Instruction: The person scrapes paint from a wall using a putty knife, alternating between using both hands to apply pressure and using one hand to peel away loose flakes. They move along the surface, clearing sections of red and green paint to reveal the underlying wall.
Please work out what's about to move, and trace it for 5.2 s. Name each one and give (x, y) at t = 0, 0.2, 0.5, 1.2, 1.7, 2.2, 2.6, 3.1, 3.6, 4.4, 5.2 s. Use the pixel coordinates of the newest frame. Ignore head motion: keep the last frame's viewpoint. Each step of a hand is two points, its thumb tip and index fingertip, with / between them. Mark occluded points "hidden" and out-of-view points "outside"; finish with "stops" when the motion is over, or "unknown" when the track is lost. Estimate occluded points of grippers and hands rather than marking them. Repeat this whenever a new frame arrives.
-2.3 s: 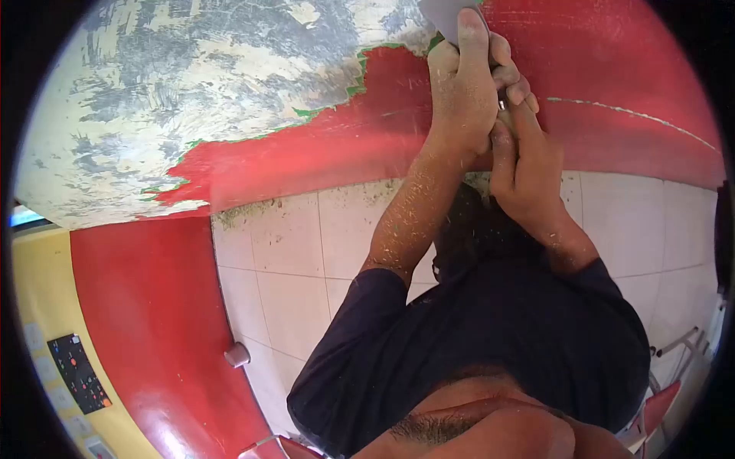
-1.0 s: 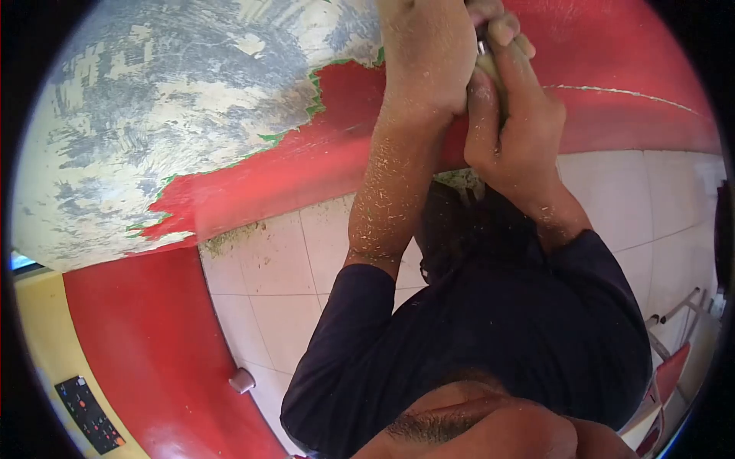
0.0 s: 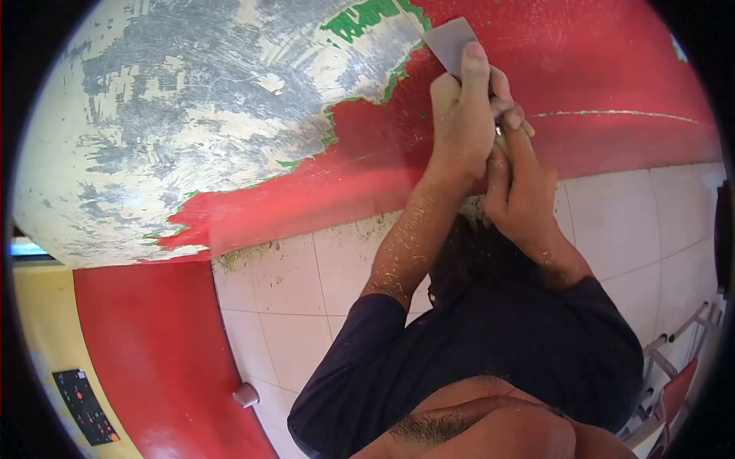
putty knife with metal blade: (482, 87) (476, 66) (486, 77) (455, 99) (459, 100) (458, 91) (447, 75) (466, 109) (447, 79) (427, 88) (426, 96)
left hand: (456, 23)/(488, 85) (452, 3)/(492, 70) (461, 21)/(501, 76) (434, 52)/(468, 97) (422, 40)/(464, 74) (437, 43)/(473, 80) (419, 22)/(459, 54) (446, 60)/(477, 97) (427, 24)/(462, 62) (405, 41)/(444, 72) (404, 47)/(441, 88)
right hand: (497, 145)/(501, 98) (495, 141)/(501, 92) (502, 148)/(506, 100) (469, 143)/(469, 112) (477, 132)/(470, 110) (478, 143)/(469, 122) (478, 128)/(465, 103) (486, 140)/(478, 114) (478, 131)/(463, 106) (456, 140)/(445, 113) (465, 140)/(453, 97)

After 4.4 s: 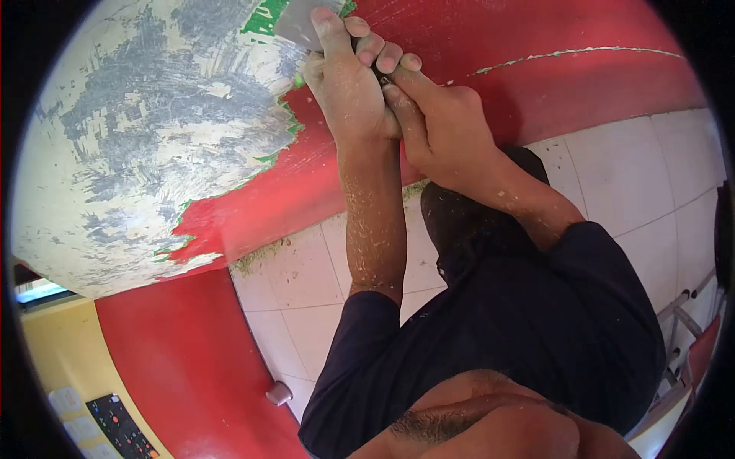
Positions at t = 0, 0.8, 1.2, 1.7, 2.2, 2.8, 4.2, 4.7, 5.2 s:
putty knife with metal blade: (351, 55) (351, 63) (344, 60) (323, 56) (448, 34) (408, 70) (328, 58) (328, 46) (347, 65)
left hand: (316, 19)/(362, 35) (315, 25)/(364, 51) (295, 30)/(339, 51) (279, 25)/(329, 42) (340, 71)/(265, 68) (356, 68)/(386, 44) (277, 48)/(329, 37) (279, 36)/(334, 28) (307, 45)/(351, 46)
right hand: (396, 98)/(380, 75) (401, 95)/(380, 57) (398, 101)/(384, 76) (373, 83)/(359, 55) (471, 87)/(443, 33) (449, 108)/(426, 60) (388, 98)/(365, 72) (391, 89)/(370, 61) (395, 104)/(376, 81)

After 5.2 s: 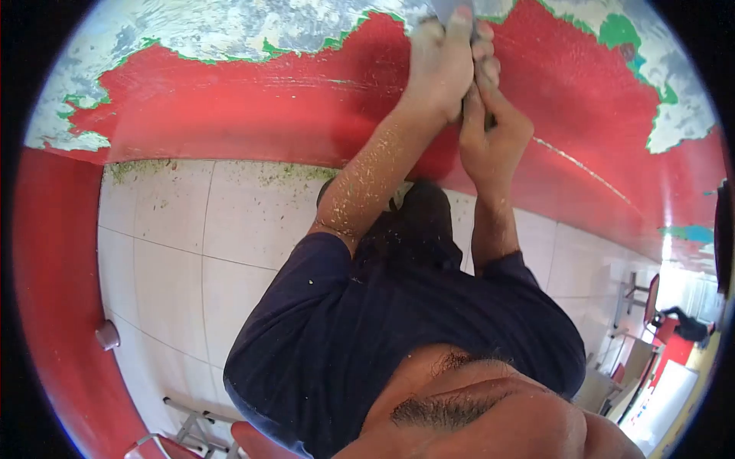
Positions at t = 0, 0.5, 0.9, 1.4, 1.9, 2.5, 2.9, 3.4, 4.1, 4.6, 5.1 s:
putty knife with metal blade: (467, 46) (465, 60) (472, 38) (476, 43) (492, 64) (484, 63) (495, 43) (476, 43) (468, 11) (472, 41) (480, 61)
left hand: (460, 9)/(482, 40) (462, 15)/(477, 43) outside/(482, 28) outside/(485, 35) (494, 20)/(508, 56) (484, 28)/(498, 60) outside/(513, 36) (468, 9)/(488, 42) outside/(480, 19) (467, 14)/(481, 49) (483, 12)/(493, 49)
right hand: (470, 95)/(471, 71) (468, 103)/(468, 80) (470, 83)/(472, 63) (472, 92)/(475, 75) (481, 102)/(489, 81) (477, 99)/(486, 78) (484, 88)/(491, 65) (472, 94)/(479, 71) (469, 73)/(471, 50) (473, 93)/(474, 70) (473, 97)/(478, 76)

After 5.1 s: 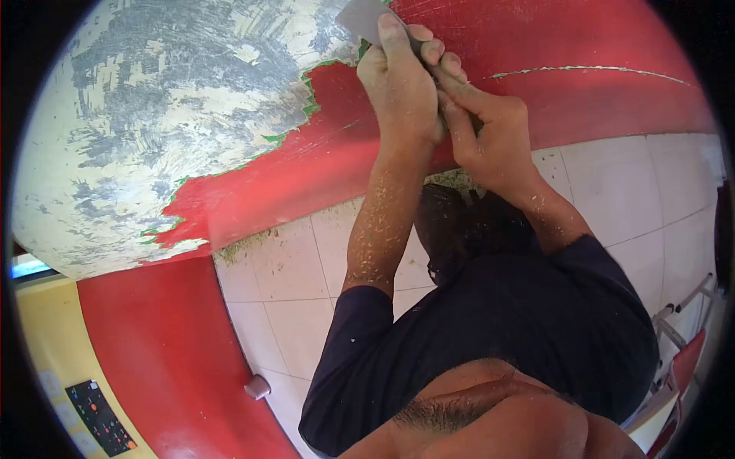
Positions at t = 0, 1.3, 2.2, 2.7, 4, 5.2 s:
putty knife with metal blade: (409, 53) (397, 20) (406, 16) (404, 27) (433, 30) (434, 20)
left hand: (367, 6)/(409, 31) outside/(394, 0) outside/(419, 11) outside/(416, 9) outside/(438, 22) outside/(443, 6)
right hand: (433, 92)/(420, 68) (431, 69)/(411, 45) (438, 71)/(419, 48) (444, 79)/(428, 60) (447, 81)/(435, 57) (458, 73)/(443, 46)

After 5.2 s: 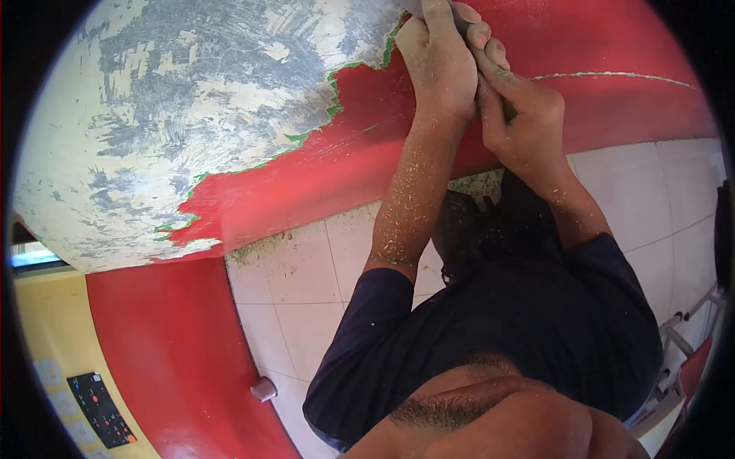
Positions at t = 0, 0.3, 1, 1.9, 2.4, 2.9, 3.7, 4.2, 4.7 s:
putty knife with metal blade: (457, 28) (464, 25) (443, 21) (428, 15) (572, 85) (546, 116) (462, 124) (447, 38) (466, 56)
left hand: outside/(465, 14) outside/(475, 17) outside/(452, 18) outside/(450, 8) (369, 54)/(307, 33) (474, 94)/(490, 66) (406, 104)/(455, 75) (421, 8)/(459, 29) (448, 19)/(477, 40)
right hand: (478, 77)/(465, 51) (484, 75)/(470, 47) (477, 79)/(466, 61) (466, 71)/(454, 36) (580, 111)/(577, 82) (562, 142)/(553, 113) (489, 151)/(468, 117) (470, 95)/(457, 63) (482, 99)/(472, 70)

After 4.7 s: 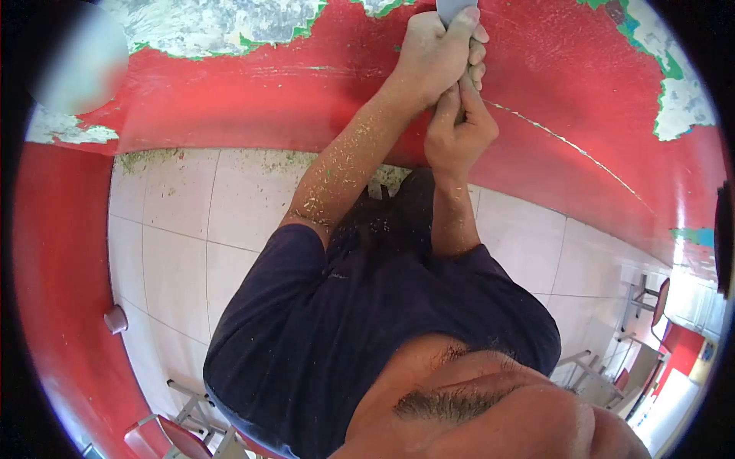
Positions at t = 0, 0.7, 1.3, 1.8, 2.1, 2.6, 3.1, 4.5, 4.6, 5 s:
putty knife with metal blade: (462, 48) (455, 64) (437, 85) (424, 92) (435, 70) (421, 101) (425, 104) (410, 120) (408, 122) (426, 105)
left hand: (472, 13)/(481, 43) (463, 29)/(471, 57) (447, 46)/(453, 71) (432, 65)/(437, 90) (445, 38)/(452, 68) (429, 73)/(436, 95) (430, 81)/(433, 105) (418, 95)/(421, 115) (417, 99)/(419, 119) (428, 75)/(434, 101)
right hand: (450, 88)/(456, 62) (447, 108)/(450, 87) (433, 124)/(438, 105) (420, 129)/(425, 113) (425, 117)/(431, 99) (415, 137)/(419, 123) (427, 123)/(434, 106) (409, 146)/(412, 135) (407, 147)/(409, 135) (420, 131)/(422, 118)

